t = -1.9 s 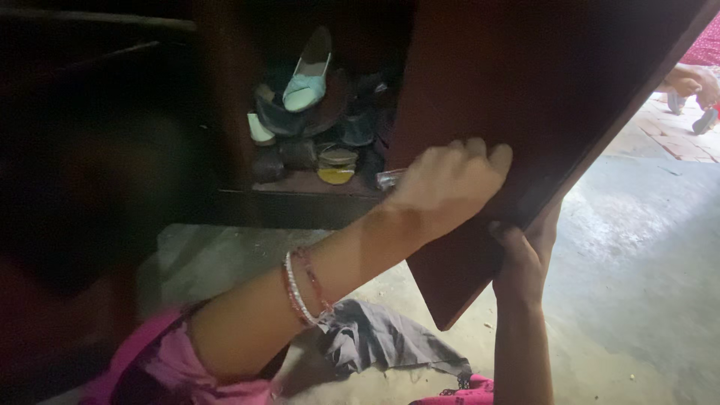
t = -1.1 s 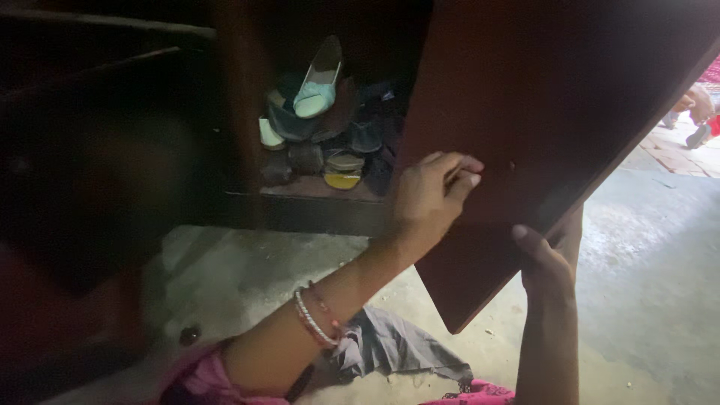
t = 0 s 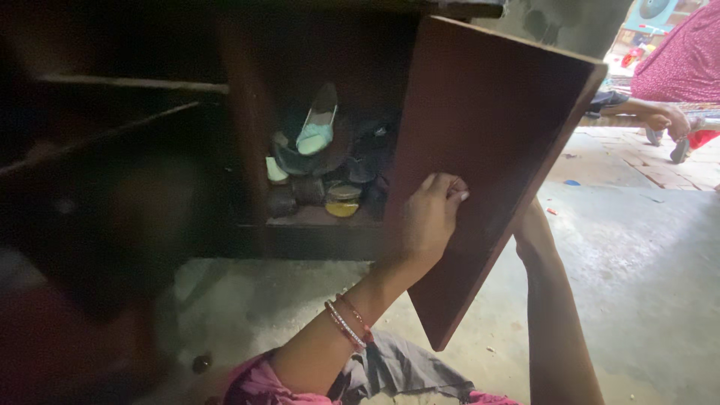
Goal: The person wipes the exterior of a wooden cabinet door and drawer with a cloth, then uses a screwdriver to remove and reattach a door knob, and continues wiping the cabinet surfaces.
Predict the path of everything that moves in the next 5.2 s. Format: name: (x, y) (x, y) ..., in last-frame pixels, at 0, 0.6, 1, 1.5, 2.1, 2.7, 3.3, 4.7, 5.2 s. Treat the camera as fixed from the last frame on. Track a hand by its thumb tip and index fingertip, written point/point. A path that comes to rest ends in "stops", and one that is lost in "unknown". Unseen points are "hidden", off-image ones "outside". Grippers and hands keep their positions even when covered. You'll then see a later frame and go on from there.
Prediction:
large dark wooden cabinet door: (489, 169) (436, 167) (377, 163) (366, 144) (364, 147) (367, 146) (365, 151) (370, 154) (366, 157)
round brown door knob: hidden hidden (387, 180) (360, 175) (347, 176) (345, 174) (346, 174) (358, 180) (360, 177)
left hand: (463, 191)/(458, 187) (477, 244)/(412, 187) (371, 207)/(356, 186) (331, 194)/(323, 165) (314, 197)/(320, 159) (310, 196)/(316, 155) (317, 199)/(324, 161) (337, 209)/(319, 162) (325, 206)/(309, 149)
right hand: (508, 192)/(500, 181) (460, 200)/(454, 180) (392, 196)/(398, 170) (379, 160)/(365, 182) (346, 191)/(358, 177) (368, 166)/(366, 164) (361, 176)/(359, 170) (364, 184)/(381, 156) (360, 186)/(372, 165)

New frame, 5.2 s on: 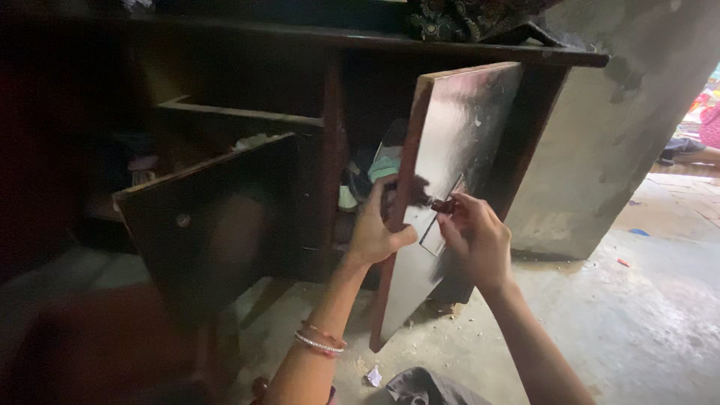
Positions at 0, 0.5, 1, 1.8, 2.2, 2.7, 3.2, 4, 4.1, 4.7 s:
large dark wooden cabinet door: (452, 189) (450, 187) (450, 187) (449, 186) (448, 188) (446, 189) (446, 193) (446, 194) (446, 195) (435, 190)
round brown door knob: (444, 206) (440, 210) (441, 210) (440, 209) (436, 208) (436, 209) (434, 210) (433, 206) (432, 207) (402, 176)
left hand: (411, 230)/(400, 178) (411, 228)/(400, 180) (414, 230)/(403, 183) (413, 230)/(403, 190) (413, 233)/(403, 191) (410, 233)/(401, 193) (413, 233)/(403, 193) (416, 234)/(407, 195) (416, 234)/(407, 197) (398, 229)/(382, 193)
right hand: (444, 214)/(455, 196) (452, 204)/(451, 202) (461, 202)/(457, 199) (457, 193)/(450, 205) (449, 195)/(447, 202) (453, 193)/(447, 198) (446, 201)/(448, 198) (448, 198)/(442, 211) (449, 194)/(438, 211) (420, 193)/(427, 201)

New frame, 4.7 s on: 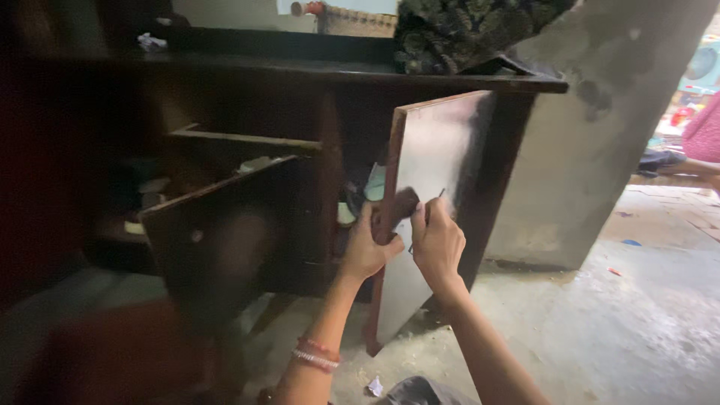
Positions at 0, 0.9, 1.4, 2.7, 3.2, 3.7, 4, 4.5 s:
large dark wooden cabinet door: (433, 205) (414, 181) (414, 173) (409, 184) stops
round brown door knob: (402, 192) (368, 162) stops
grey cloth: (416, 394) (416, 394) (416, 394) (423, 346) (400, 322) (442, 173) (445, 213) (443, 138)
left hand: (400, 240)/(385, 208) (200, 278)/(157, 276) (191, 284)/(171, 280) (405, 345)/(407, 325) (381, 324)/(374, 310) (357, 315)/(356, 312) (359, 320)/(358, 317) (363, 262)/(355, 248)
right hand: (419, 207)/(426, 214) (367, 170)/(378, 158) (365, 179)/(380, 159) (449, 339)/(438, 317) (419, 297)/(410, 296) (410, 197)/(429, 167) (427, 227)/(427, 209) (424, 155)/(423, 130)

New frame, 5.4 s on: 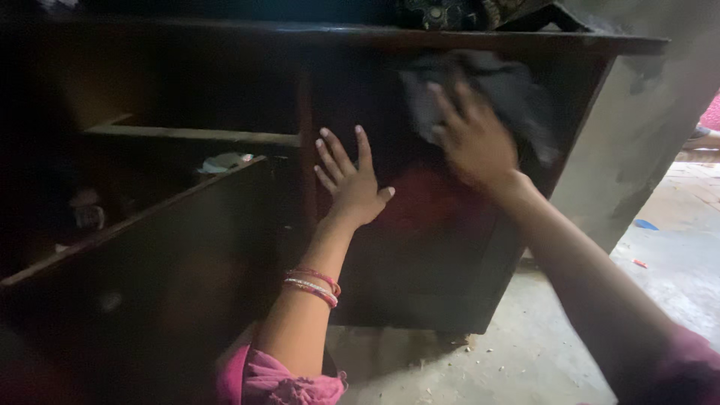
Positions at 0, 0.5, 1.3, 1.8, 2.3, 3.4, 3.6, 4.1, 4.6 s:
grey cloth: (478, 99) (360, 127) (419, 231) (418, 253) (478, 198) outside stops
small dark wooden cabinet door: (152, 287) (152, 287) (152, 287) (152, 287) (152, 287) (152, 287) (181, 252) (225, 204) (225, 204)
left hand: (390, 189)/(355, 129) (336, 228)/(340, 172) (334, 231)/(344, 167) (325, 318)/(340, 279) (377, 261)/(378, 215) (291, 367)/(261, 340) (220, 345)/(186, 335) (93, 358)/(103, 342) (31, 397)/(20, 383)
right hand: (441, 132)/(440, 91) (344, 157)/(327, 126) (410, 258)/(391, 227) (415, 270)/(392, 243) (455, 226)/(457, 191) outside outside outside/(214, 401) (207, 391)/(218, 387)

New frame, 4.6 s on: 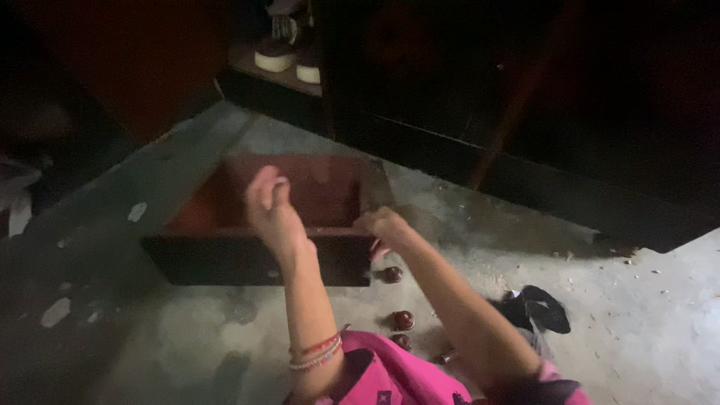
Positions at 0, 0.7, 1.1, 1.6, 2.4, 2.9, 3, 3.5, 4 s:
grey cloth: (529, 321) (529, 321) (529, 321) (519, 344) outside (613, 214) (671, 233) (634, 229) (634, 212)
wooden drawer with black front: (270, 225) (562, 289) (671, 281) (698, 261) (666, 242) (657, 241) (655, 241) (663, 250) (672, 256)
left hand: (280, 182)/(269, 168) (417, 195)/(376, 188) (513, 213)/(467, 192) (521, 204)/(490, 175) (494, 187)/(479, 152) (490, 172)/(473, 143) (488, 168)/(473, 140) (486, 175)/(472, 144) (480, 179)/(474, 146)
right hand: (359, 226)/(365, 226) (669, 256)/(640, 278) outside (501, 356)/(529, 303) (671, 243)/outside (574, 207)/(598, 153) (624, 218)/(651, 163) (586, 212)/(636, 168) (585, 199)/(607, 153)

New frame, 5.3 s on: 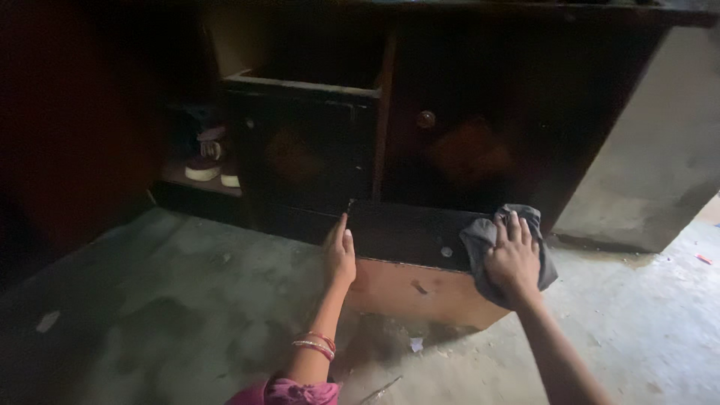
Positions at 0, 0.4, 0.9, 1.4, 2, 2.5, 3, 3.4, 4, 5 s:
grey cloth: (509, 253) (503, 277) (498, 269) (451, 258) (526, 254) (523, 245) (493, 267) (425, 263) (411, 264) (414, 273)
wooden drawer with black front: (439, 256) (433, 269) (430, 261) (435, 259) (449, 265) (450, 265) (445, 272) (451, 268) (443, 254) (449, 300)
left hand: (349, 232)/(343, 215) (354, 245)/(347, 221) (384, 249)/(385, 224) (403, 251)/(391, 219) (399, 268)/(387, 235) (403, 269)/(391, 238) (405, 268)/(394, 243) (401, 246)/(393, 222) (400, 239)/(391, 220) (396, 311)/(379, 273)
right hand: (490, 245)/(500, 214) (482, 276)/(493, 236) (485, 255)/(507, 221) (428, 246)/(439, 222) (509, 247)/(518, 219) (528, 232)/(538, 213) (462, 257)/(490, 229) (402, 287)/(403, 254) (391, 268)/(411, 249) (394, 287)/(404, 257)

